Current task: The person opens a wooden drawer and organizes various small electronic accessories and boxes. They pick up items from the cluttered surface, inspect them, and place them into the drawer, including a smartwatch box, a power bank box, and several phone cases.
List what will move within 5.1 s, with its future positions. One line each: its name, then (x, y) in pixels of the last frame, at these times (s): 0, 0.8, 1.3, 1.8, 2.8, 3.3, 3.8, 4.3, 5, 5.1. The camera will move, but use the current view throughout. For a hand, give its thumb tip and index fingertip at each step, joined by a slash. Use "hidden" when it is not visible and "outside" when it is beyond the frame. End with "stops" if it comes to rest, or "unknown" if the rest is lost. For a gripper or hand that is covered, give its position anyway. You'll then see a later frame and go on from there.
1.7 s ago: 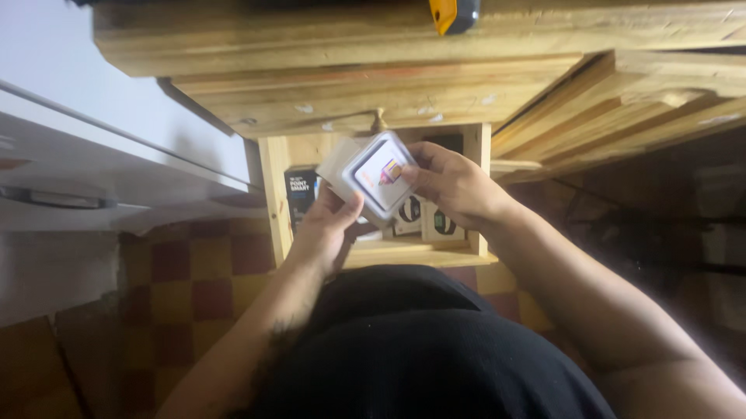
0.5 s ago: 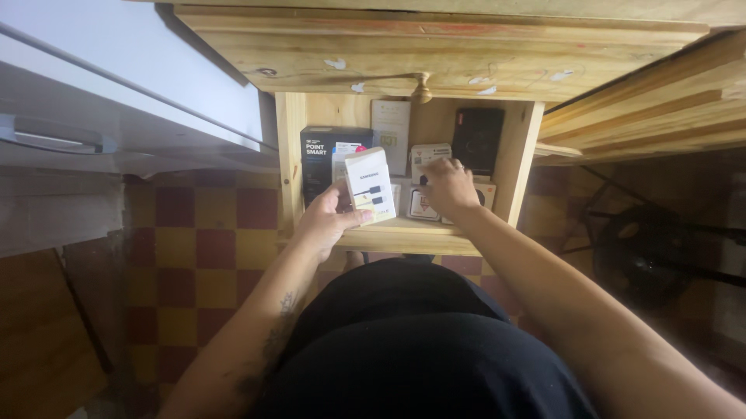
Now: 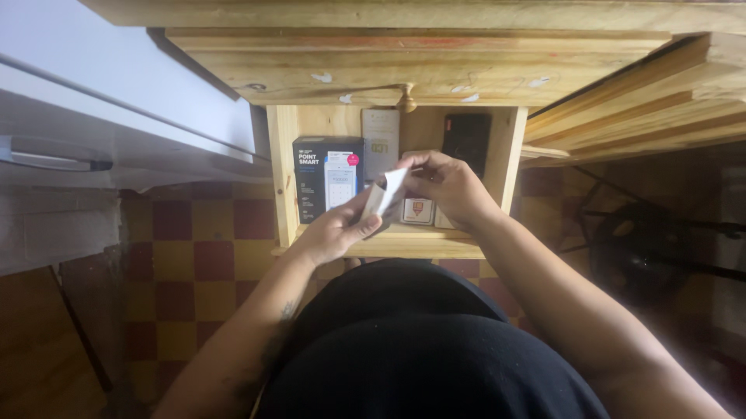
white Samsung cable box: (384, 198) (411, 204) (413, 201) (405, 205) (397, 198) (391, 222) (407, 170) (371, 201) stops
left hand: (383, 224)/(391, 180) (402, 239)/(403, 173) (402, 217)/(416, 169) (378, 185)/(407, 181) (375, 165)/(404, 183) (377, 192)/(389, 211) (328, 183)/(332, 188) (303, 211)/(309, 216) (341, 199)/(344, 199) (352, 197)/(354, 197)
right hand: (405, 181)/(399, 165) (420, 235)/(441, 181) (436, 187)/(433, 160) (436, 174)/(428, 166) (415, 187)/(411, 157) (410, 217)/(406, 203) (415, 165)/(419, 156) (377, 196)/(380, 186) (440, 170)/(449, 155) (466, 158)/(476, 140)

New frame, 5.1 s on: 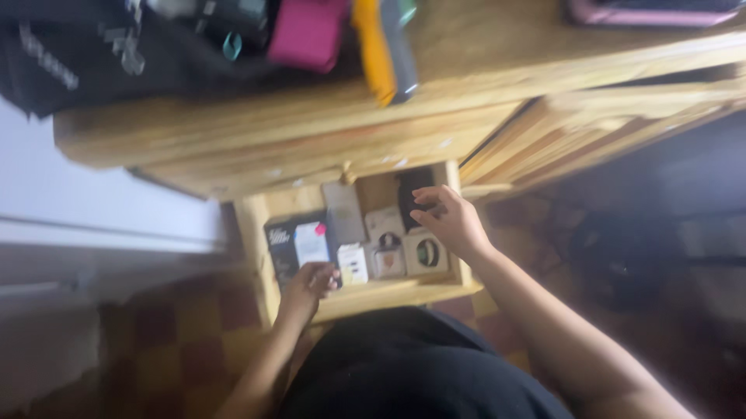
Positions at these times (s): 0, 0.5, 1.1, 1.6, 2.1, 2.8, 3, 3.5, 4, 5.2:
white screen protector with teal plastic-wrapped packet: hidden outside outside outside (508, 191) (386, 257) (369, 260) (372, 242) (294, 203) (276, 210)
stack of black and pink phone cases: (653, 10) (653, 10) outside (579, 78) (458, 233) (357, 275) (343, 280) (294, 285) (268, 317) (311, 279)
left hand: (328, 269)/(331, 268) (367, 251)/(370, 247) (586, 138)/(552, 137) (573, 38)/(552, 59) (464, 214)/(437, 194) (369, 274)/(347, 252) (349, 274)/(329, 256) (282, 286)/(284, 278) (250, 316)/(262, 304) (294, 289)/(289, 271)
right hand: (415, 214)/(420, 196) outside outside (618, 51)/outside (526, 202)/(522, 180) (402, 262)/(400, 242) (388, 263)/(383, 243) (389, 244)/(387, 242) (322, 192)/(318, 176) (323, 290)/(324, 260)

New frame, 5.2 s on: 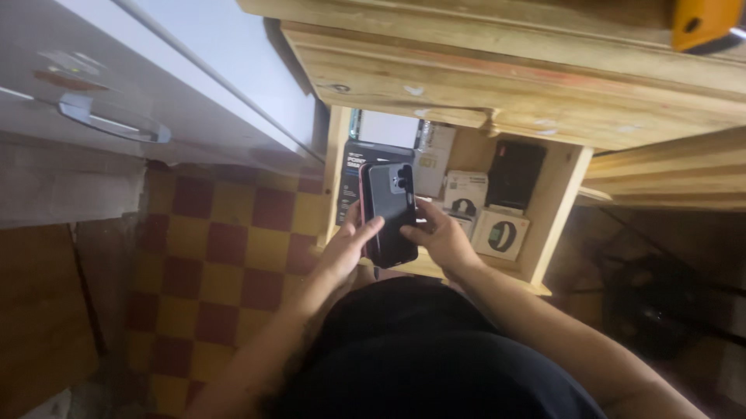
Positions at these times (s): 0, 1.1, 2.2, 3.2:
stack of black and pink phone cases: (389, 213) (432, 218) (384, 130) (379, 130)
left hand: (381, 219)/(370, 196) (427, 252)/(390, 170) (375, 219)/(350, 185) (375, 222)/(364, 192)
right hand: (402, 231)/(409, 200) (451, 229)/(433, 203) (414, 122)/(428, 108) (419, 151)/(425, 137)

